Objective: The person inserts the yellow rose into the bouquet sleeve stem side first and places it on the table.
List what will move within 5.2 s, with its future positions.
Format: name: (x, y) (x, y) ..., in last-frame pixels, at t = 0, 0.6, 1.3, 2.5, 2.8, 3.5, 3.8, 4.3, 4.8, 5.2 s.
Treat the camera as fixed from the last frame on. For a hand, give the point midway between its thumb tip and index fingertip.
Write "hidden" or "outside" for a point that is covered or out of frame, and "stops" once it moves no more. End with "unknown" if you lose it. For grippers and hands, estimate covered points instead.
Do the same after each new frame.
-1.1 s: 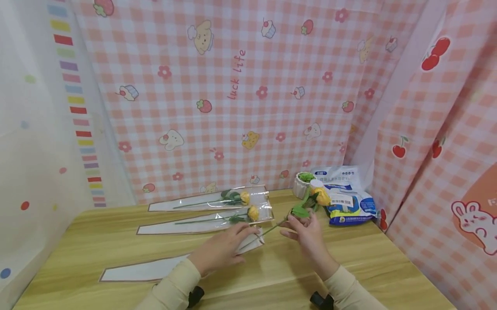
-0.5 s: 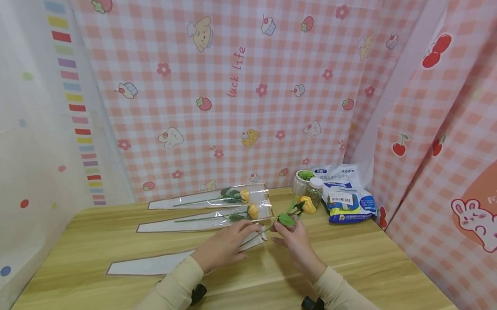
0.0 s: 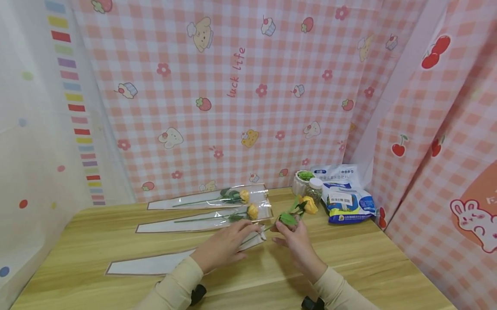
yellow rose with green stem: (288, 220) (284, 221) (279, 222) (269, 218) (266, 217) (269, 216) (267, 219) (261, 222) (256, 227) (247, 230)
clear and white bouquet sleeve: (185, 257) (186, 256) (190, 255) (194, 250) (196, 248) (194, 244) stops
left hand: (254, 238) (256, 237) (258, 235) (245, 232) (245, 229) (238, 225) (237, 225) (239, 229) stops
right hand: (276, 216) (273, 217) (267, 221) (268, 220) (269, 218) (290, 196) (288, 197) (282, 205) (275, 211) (268, 216)

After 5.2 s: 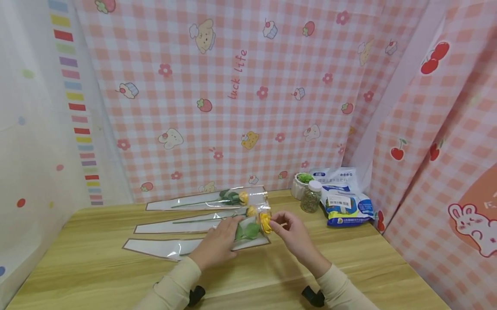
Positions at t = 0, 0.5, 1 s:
yellow rose with green stem: (246, 232) (239, 239) (231, 243)
left hand: (242, 231) (243, 231) (229, 236)
right hand: (267, 218) (258, 228) (266, 230)

